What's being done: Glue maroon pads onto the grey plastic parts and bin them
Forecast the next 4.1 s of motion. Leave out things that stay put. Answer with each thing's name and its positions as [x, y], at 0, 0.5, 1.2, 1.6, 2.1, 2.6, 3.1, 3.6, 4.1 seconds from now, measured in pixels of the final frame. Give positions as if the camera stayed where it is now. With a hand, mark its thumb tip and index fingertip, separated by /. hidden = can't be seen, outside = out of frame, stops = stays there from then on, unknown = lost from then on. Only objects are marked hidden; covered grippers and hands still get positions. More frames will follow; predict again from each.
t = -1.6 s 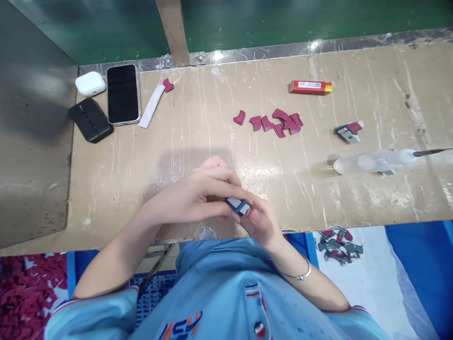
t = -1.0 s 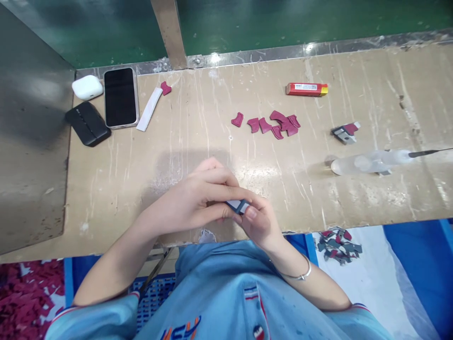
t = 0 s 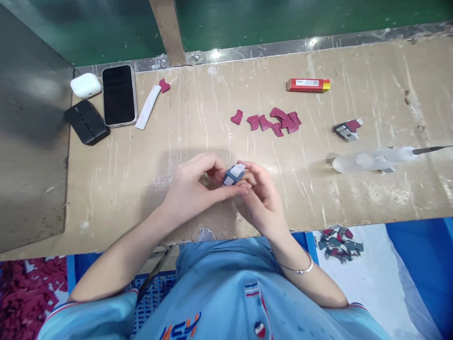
grey and white plastic part: [234, 175] [235, 180] [239, 183] [236, 183] [236, 183] [238, 182] [237, 179] [238, 182] [236, 176]
grey plastic part with maroon pad: hidden hidden [316, 207] [252, 184] [252, 185] [253, 186] [249, 181] [254, 182] [250, 185]
left hand: [247, 188]/[221, 186] [245, 198]/[219, 190] [255, 206]/[252, 180] [256, 203]/[254, 175] [253, 203]/[259, 172] [255, 210]/[259, 165] [257, 202]/[248, 164] [260, 206]/[252, 169] [248, 190]/[248, 171]
right hand: [239, 186]/[237, 165] [437, 179]/outside [308, 215]/[320, 210] [251, 194]/[255, 187] [251, 195]/[258, 182] [256, 196]/[257, 182] [243, 194]/[249, 173] [236, 206]/[241, 203] [235, 199]/[246, 206]

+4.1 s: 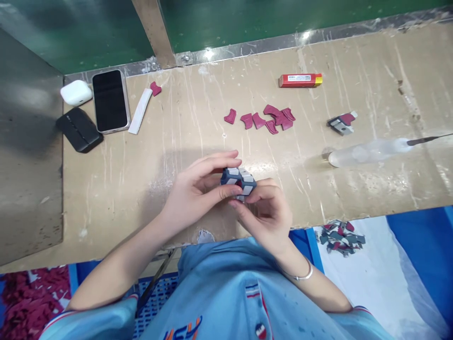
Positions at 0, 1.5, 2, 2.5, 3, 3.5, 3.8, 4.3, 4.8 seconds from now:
grey and white plastic part: [231, 177] [223, 180] [223, 176] [224, 182] [221, 180] [222, 177] [223, 178] [216, 179] [213, 171]
grey plastic part with maroon pad: [246, 185] [236, 180] [238, 177] [240, 183] [238, 180] [237, 175] [237, 177] [370, 196] [372, 152]
grey plastic part with maroon pad: [342, 124] [342, 124] [343, 120] [307, 143] [253, 179] [252, 172] [253, 175] [402, 203] [389, 145]
left hand: [243, 190]/[243, 171] [250, 200]/[236, 175] [246, 198]/[233, 172] [249, 205]/[236, 175] [252, 199]/[235, 174] [249, 190]/[232, 169] [254, 191]/[233, 170] [235, 185]/[233, 168] [219, 174]/[215, 163]
right hand: [232, 200]/[243, 206] [286, 205]/[305, 208] [327, 128]/[338, 118] unknown

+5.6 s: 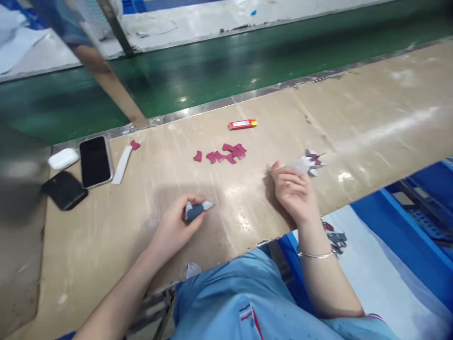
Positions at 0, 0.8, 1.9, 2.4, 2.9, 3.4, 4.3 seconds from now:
grey and white plastic part: [197, 210] [213, 213] stops
clear glue bottle with needle tip: [297, 167] [250, 197] hidden hidden hidden [261, 217] [262, 206]
left hand: [202, 211]/[202, 205] [219, 222]/[214, 197] stops
right hand: [295, 167]/[285, 158] [256, 192]/[241, 194] unknown

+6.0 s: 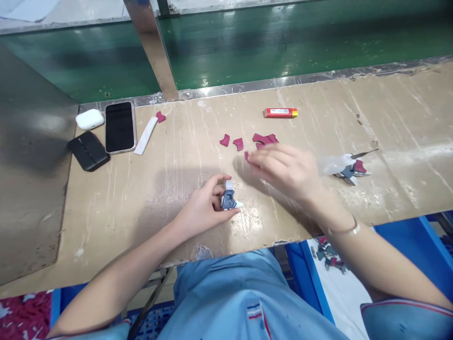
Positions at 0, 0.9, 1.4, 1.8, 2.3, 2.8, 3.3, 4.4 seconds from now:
grey and white plastic part: [229, 197] [229, 195] [231, 194] [230, 196] [228, 198] [228, 199] [229, 199] [237, 193]
maroon pad: [247, 156] [229, 198] [230, 193] [227, 194] [226, 197] [226, 199] [227, 199] [235, 199]
left hand: [241, 212]/[231, 183] [237, 212]/[232, 177] [246, 201]/[231, 176] [246, 202]/[232, 178] [245, 212]/[230, 180] [242, 213]/[230, 182] [241, 212]/[232, 181] [241, 205]/[239, 191]
right hand: [248, 166]/[240, 165] [235, 207]/[225, 208] [238, 206]/[250, 203] [236, 207]/[254, 208] [233, 210]/[251, 215] [232, 212]/[250, 216] [232, 212]/[254, 217] [241, 202]/[259, 191]

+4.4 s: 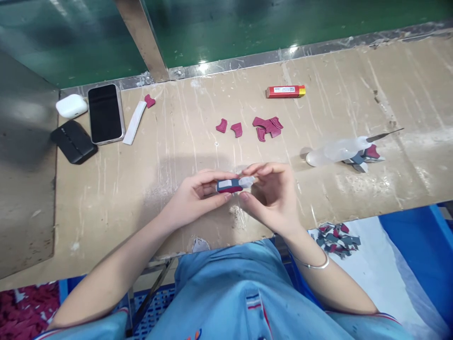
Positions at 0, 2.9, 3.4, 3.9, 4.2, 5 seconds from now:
grey and white plastic part: [233, 184] [362, 235] hidden hidden hidden hidden
grey plastic part with maroon pad: [357, 160] [357, 160] [357, 160] [355, 153] [414, 174] [221, 197]
grey plastic part with maroon pad: [372, 153] [372, 153] [372, 153] [368, 160] [409, 184] [235, 198]
right hand: [237, 194]/[257, 182] [396, 223]/[400, 222] [369, 180]/[387, 166] [340, 157]/[342, 146] [379, 180]/[368, 161] [232, 223]/[225, 185]

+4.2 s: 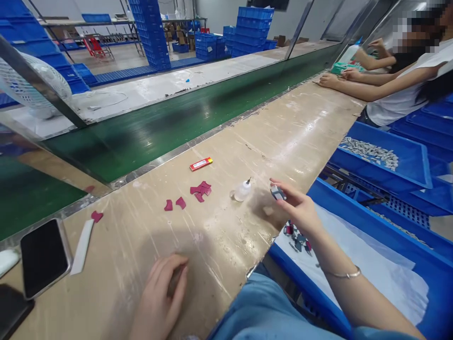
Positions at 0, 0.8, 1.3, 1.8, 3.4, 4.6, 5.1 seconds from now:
grey plastic part with maroon pad: [277, 193] [194, 269] [189, 271] [199, 272] [197, 272] [164, 281] [162, 285]
grey plastic part with maroon pad: [282, 196] [201, 266] [209, 258] [206, 268] [202, 269] [177, 273] [175, 276]
left hand: [180, 270]/[187, 266] [199, 297]/[192, 256] [199, 289]/[188, 256] [209, 293]/[195, 259] [209, 291]/[198, 267] [187, 268]/[175, 254] [187, 273]/[177, 255]
right hand: [269, 202]/[263, 188] [198, 300]/[183, 264] [203, 262]/[201, 254] [191, 259]/[193, 261] [186, 263]/[197, 263] [175, 284]/[180, 282] [173, 289]/[174, 282]

